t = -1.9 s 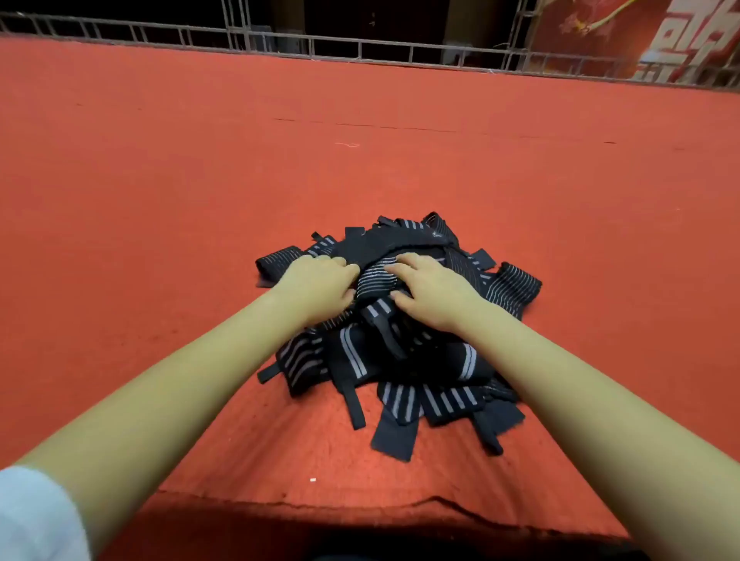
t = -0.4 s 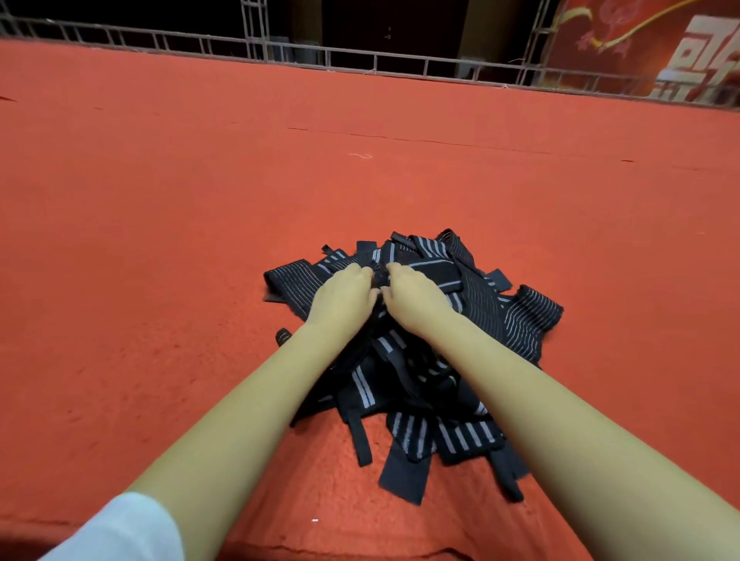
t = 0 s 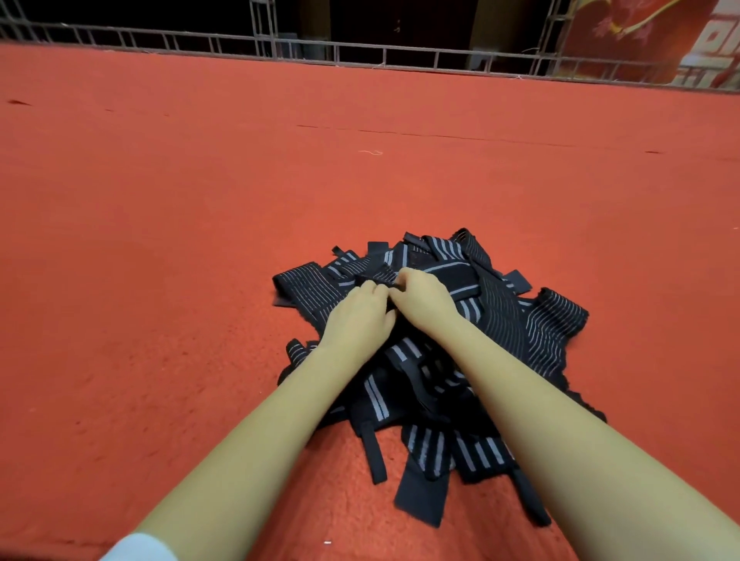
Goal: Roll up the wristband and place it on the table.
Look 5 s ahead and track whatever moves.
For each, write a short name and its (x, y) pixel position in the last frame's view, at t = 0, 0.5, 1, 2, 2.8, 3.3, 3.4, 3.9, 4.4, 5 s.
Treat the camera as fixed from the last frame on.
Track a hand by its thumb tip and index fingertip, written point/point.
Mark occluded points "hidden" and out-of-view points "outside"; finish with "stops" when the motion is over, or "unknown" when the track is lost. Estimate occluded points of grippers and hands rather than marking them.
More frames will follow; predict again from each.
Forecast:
black pinstriped wristband: (377, 275) (393, 340) outside outside (191, 552) (207, 551) (206, 550) (205, 557) (212, 505) (212, 505)
left hand: (392, 303)/(384, 289) (384, 322)/(393, 303) (411, 560)/outside (391, 526)/(395, 537) (201, 424)/(195, 436) (210, 396)/(202, 402) (212, 400)/(195, 395) (212, 436)/(207, 405) stops
right hand: (393, 289)/(397, 293) (394, 321)/(387, 310) (455, 549)/(441, 550) (447, 555)/(465, 550) (238, 470)/(242, 423) (239, 430)/(247, 388) (239, 426)/(254, 383) (245, 433)/(257, 392) (256, 438)/(266, 396) (258, 450)/(264, 407)

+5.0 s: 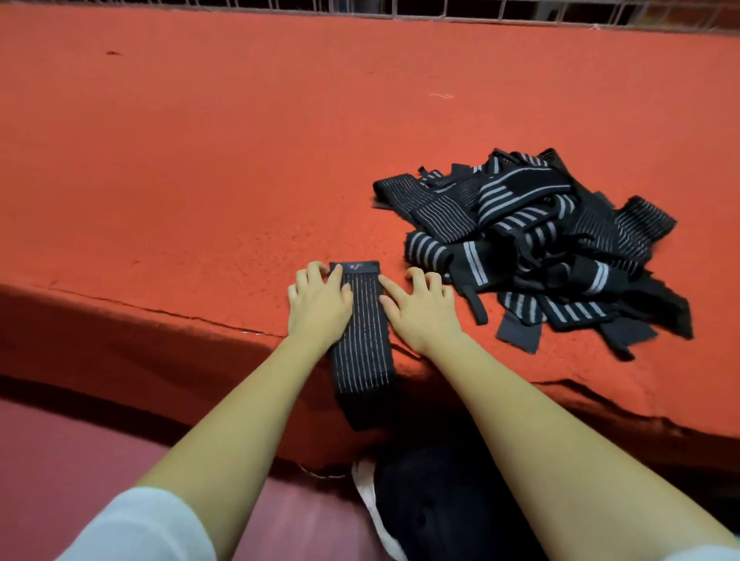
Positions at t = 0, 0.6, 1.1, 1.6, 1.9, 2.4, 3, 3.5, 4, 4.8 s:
black pinstriped wristband: (428, 208) (428, 208) (428, 208) (481, 201) (568, 249) (536, 280) (534, 286) (552, 252) (541, 251) (362, 340)
left hand: (344, 280)/(335, 262) (461, 227)/(455, 219) (454, 236)/(444, 222) (498, 237)/(491, 240) (575, 307)/(560, 310) (526, 242)/(517, 227) (532, 232)/(520, 188) (580, 158)/(570, 176) outside (340, 262)/(341, 273)
right hand: (384, 295)/(383, 270) (505, 254)/(498, 226) (480, 239)/(493, 217) (541, 202)/(516, 222) (563, 250)/(570, 262) (554, 262)/(576, 239) (553, 228)/(547, 207) (603, 173)/(596, 168) outside (377, 273)/(396, 284)

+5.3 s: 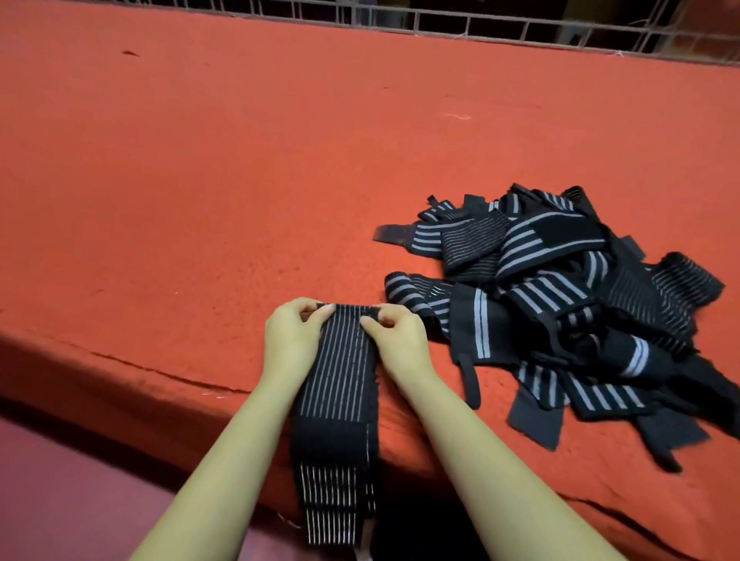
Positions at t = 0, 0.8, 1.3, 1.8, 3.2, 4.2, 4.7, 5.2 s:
black pinstriped wristband: (338, 399) (339, 399) (340, 389) (396, 408) (428, 426) (432, 417) (437, 415) (440, 414)
left hand: (329, 300)/(330, 311) (330, 316)/(328, 310) (335, 313)/(338, 305) (412, 329)/(413, 326) (438, 350)/(441, 342) (443, 342)/(446, 346) (437, 327)/(445, 348) (447, 342)/(446, 335)
right hand: (362, 318)/(369, 334) (371, 314)/(371, 319) (367, 318)/(380, 298) (432, 328)/(437, 355) (466, 353)/(462, 357) (464, 355)/(463, 345) (467, 358)/(462, 347) (470, 357)/(470, 336)

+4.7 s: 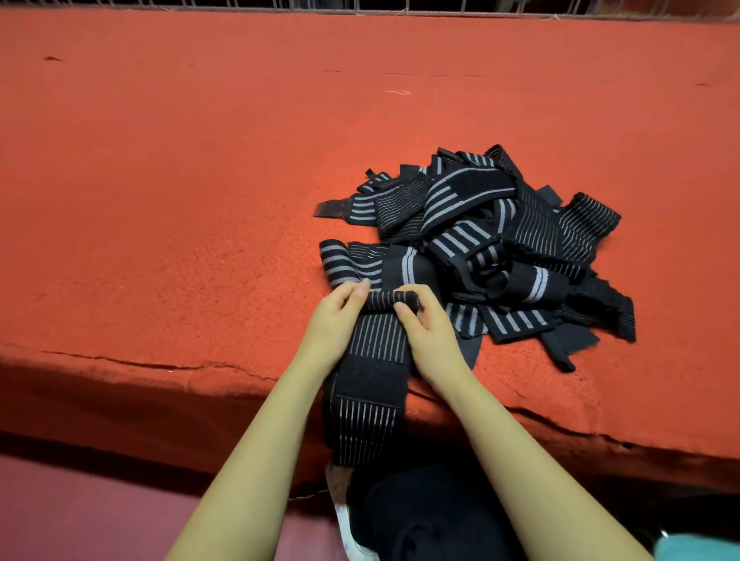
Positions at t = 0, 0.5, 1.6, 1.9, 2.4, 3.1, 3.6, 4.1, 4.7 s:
left hand: (366, 281)/(377, 300) (375, 294)/(376, 289) (366, 302)/(372, 292) (371, 289)/(383, 300) (376, 302)/(375, 293) (379, 301)/(377, 292) (370, 287)/(378, 290) (372, 296)/(375, 287) (377, 287)/(382, 298)
right hand: (395, 305)/(390, 296) (392, 302)/(392, 284) (390, 299)/(390, 314) (391, 307)/(388, 300) (394, 298)/(394, 287) (393, 302)/(391, 291) (392, 296)/(395, 288) (394, 305)/(397, 290) (393, 304)/(400, 295)

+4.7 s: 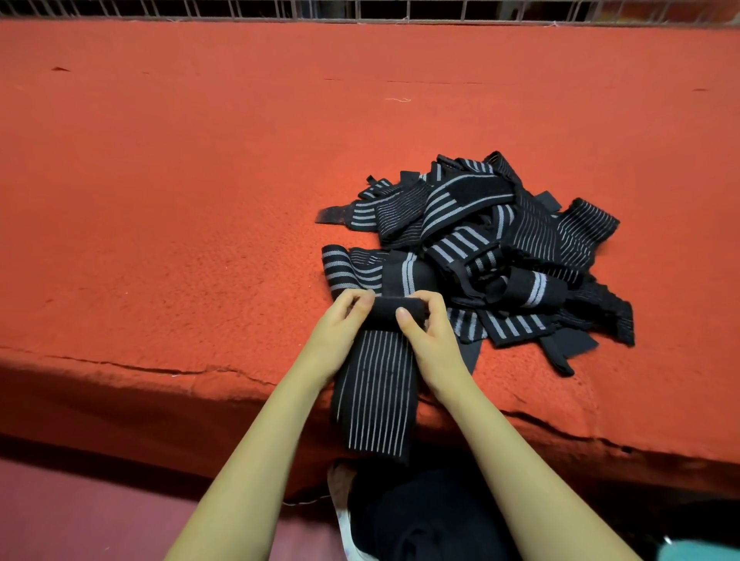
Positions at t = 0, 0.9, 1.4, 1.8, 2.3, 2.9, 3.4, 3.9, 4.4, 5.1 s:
black pinstriped wristband: (382, 359) (380, 361) (380, 358) (378, 350) (377, 349) (385, 341) (388, 331) (385, 321) (388, 325) (346, 338)
left hand: (377, 292)/(382, 303) (374, 297)/(383, 308) (380, 302)/(381, 297) (368, 297)/(376, 294) (364, 297)/(377, 296) (381, 301)/(383, 295) (372, 295)/(382, 290) (374, 292)/(381, 285) (381, 302)/(384, 301) (331, 359)/(344, 317)
right hand: (393, 309)/(400, 300) (393, 311)/(398, 298) (394, 308)/(399, 301) (399, 304)/(398, 302) (388, 301)/(393, 291) (399, 305)/(398, 295) (399, 306)/(403, 295) (394, 303)/(394, 290) (394, 308)/(405, 282) (351, 356)/(347, 311)

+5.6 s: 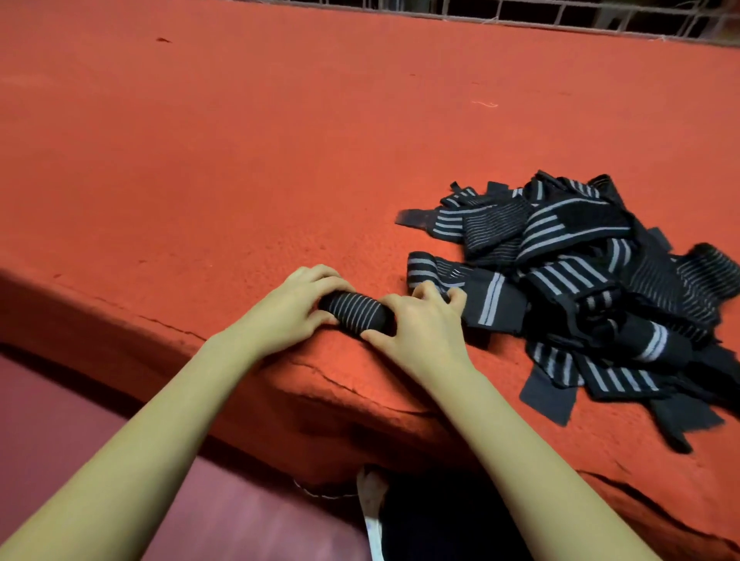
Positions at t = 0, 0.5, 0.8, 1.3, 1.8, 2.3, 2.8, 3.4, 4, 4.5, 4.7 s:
black pinstriped wristband: (357, 313) (354, 308) (340, 291) (316, 247) stops
black pinstriped wristband: (657, 283) (657, 283) (657, 283) (657, 283) (657, 283) (657, 283) (665, 273) (678, 257) (655, 305) (629, 290) (611, 305)
left hand: (334, 320)/(352, 288) (332, 311)/(352, 285) (317, 294)/(333, 269) (290, 258)/(299, 230) (285, 260)/(286, 223) (405, 246)/(405, 235) (573, 257)/(563, 236) (622, 236)/(597, 250) (641, 312)/(638, 303) (640, 207)/(622, 211) (631, 190)/(596, 202)
right hand: (362, 324)/(382, 303) (364, 330)/(392, 306) (345, 306)/(348, 276) (326, 256)/(332, 233) (330, 265)/(353, 232) (474, 250)/(465, 237) (618, 276)/(624, 254) (659, 312)/(654, 300) outside/(716, 316) (674, 239)/(660, 229) (642, 231)/(627, 223)

